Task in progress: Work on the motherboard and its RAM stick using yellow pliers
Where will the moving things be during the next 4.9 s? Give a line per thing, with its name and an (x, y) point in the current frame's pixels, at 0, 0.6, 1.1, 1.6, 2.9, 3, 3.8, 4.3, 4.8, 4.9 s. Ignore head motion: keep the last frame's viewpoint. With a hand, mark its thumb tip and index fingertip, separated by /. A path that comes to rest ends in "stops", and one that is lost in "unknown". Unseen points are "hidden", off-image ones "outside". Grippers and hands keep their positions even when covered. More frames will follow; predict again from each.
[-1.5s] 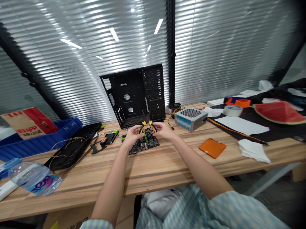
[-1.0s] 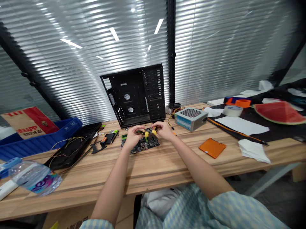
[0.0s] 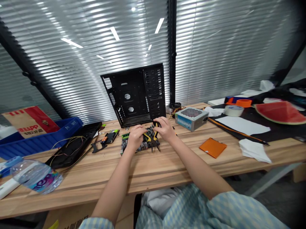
yellow-handled pliers: (153, 140) (151, 139) (150, 136) (149, 136) stops
left hand: (140, 133)/(148, 132) (142, 132)/(148, 132) (143, 132)/(147, 134) (143, 132)/(146, 134) (141, 130)/(144, 133) (141, 130)/(144, 134) (137, 134)/(143, 130) (138, 136)/(143, 126) stops
right hand: (155, 127)/(153, 130) (158, 125)/(152, 125) (157, 127)/(150, 124) (156, 128)/(149, 124) (156, 128)/(148, 124) (156, 128)/(148, 124) (155, 129)/(148, 125) (155, 129)/(148, 125) (154, 130)/(147, 126) (154, 130)/(146, 127)

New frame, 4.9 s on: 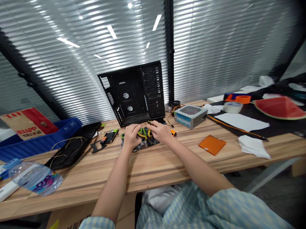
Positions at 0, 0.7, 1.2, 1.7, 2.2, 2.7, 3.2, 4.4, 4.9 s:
yellow-handled pliers: (146, 135) (144, 135) (143, 135) (145, 134) (145, 136) (147, 133) (152, 128) (156, 123) (152, 126)
left hand: (137, 135)/(143, 125) (137, 135)/(144, 126) (136, 133)/(142, 126) (136, 134)/(140, 124) (142, 133)/(140, 122) (143, 138)/(142, 124) (145, 138)/(144, 125) (146, 138)/(145, 133) (148, 134)/(149, 126)
right hand: (153, 129)/(145, 126) (149, 133)/(143, 127) (147, 133)/(142, 127) (143, 139)/(141, 127) (139, 141)/(141, 129) (143, 138)/(142, 128) (149, 131)/(146, 125) (151, 124)/(151, 124) (148, 127)/(148, 123)

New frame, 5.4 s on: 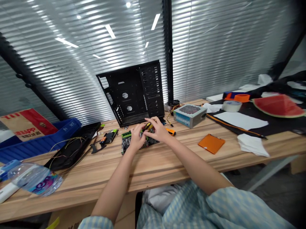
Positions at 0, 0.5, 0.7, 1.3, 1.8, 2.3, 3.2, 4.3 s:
left hand: (145, 131)/(147, 126) (142, 127)/(141, 124) stops
right hand: (145, 132)/(145, 119) (152, 125)/(148, 119) (153, 125)/(148, 119) (149, 126)/(148, 116) stops

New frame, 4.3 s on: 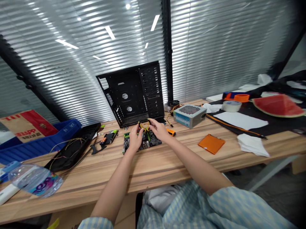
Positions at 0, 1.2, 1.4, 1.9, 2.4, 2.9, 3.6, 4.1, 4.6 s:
left hand: (143, 129)/(142, 123) (143, 128)/(142, 123) (143, 128)/(142, 123) (143, 129)/(142, 124) (143, 129)/(142, 124) (143, 130)/(142, 125) (144, 131)/(143, 128) (145, 132)/(145, 130) (145, 134)/(147, 128)
right hand: (150, 126)/(146, 119) (149, 126)/(146, 120) (149, 126)/(146, 120) (150, 126)/(147, 120) (150, 126)/(147, 121) (150, 127)/(146, 121) (150, 127)/(147, 124) (144, 136)/(148, 125) (145, 130)/(151, 126)

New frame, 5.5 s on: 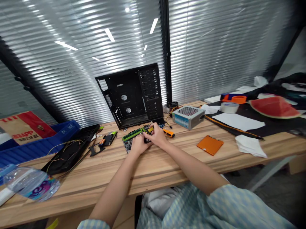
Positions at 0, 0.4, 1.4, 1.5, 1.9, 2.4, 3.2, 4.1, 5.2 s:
yellow-handled pliers: (150, 130) (150, 130) (150, 131) (150, 131) (150, 130) (150, 130) (156, 126) stops
black and green motherboard: (140, 138) (140, 138) (140, 138) (140, 138) (140, 138) (140, 138) (140, 139) (138, 139) (131, 140)
left hand: (152, 142)/(146, 138) (152, 142)/(147, 139) (153, 143)/(147, 140) (153, 143)/(147, 140) (154, 142)/(147, 141) (153, 142)/(147, 141) (153, 143)/(148, 142) (150, 141)/(146, 141) (146, 139)/(141, 139)
right hand: (144, 133)/(150, 128) (144, 133)/(150, 129) (145, 134)/(149, 129) (145, 134)/(149, 129) (144, 134)/(149, 129) (144, 134)/(149, 129) (150, 128)/(154, 125) (162, 120)/(161, 120) (162, 121)/(163, 118)

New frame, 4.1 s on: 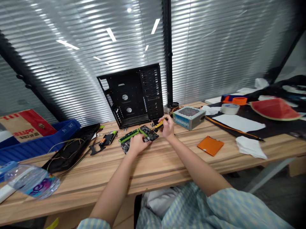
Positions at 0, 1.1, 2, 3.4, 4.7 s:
yellow-handled pliers: (158, 126) (156, 127) (154, 127) (154, 131) (156, 138)
black and green motherboard: (138, 139) (132, 139) (132, 139) (133, 139) (138, 140)
left hand: (151, 141)/(146, 140) (146, 139)/(141, 139) (144, 138)/(141, 138) (146, 139)/(143, 139) (146, 141)/(147, 142)
right hand: (163, 120)/(162, 120) (162, 121)/(163, 118) (159, 124)/(159, 118) (153, 120)/(156, 122) (153, 123)/(152, 125)

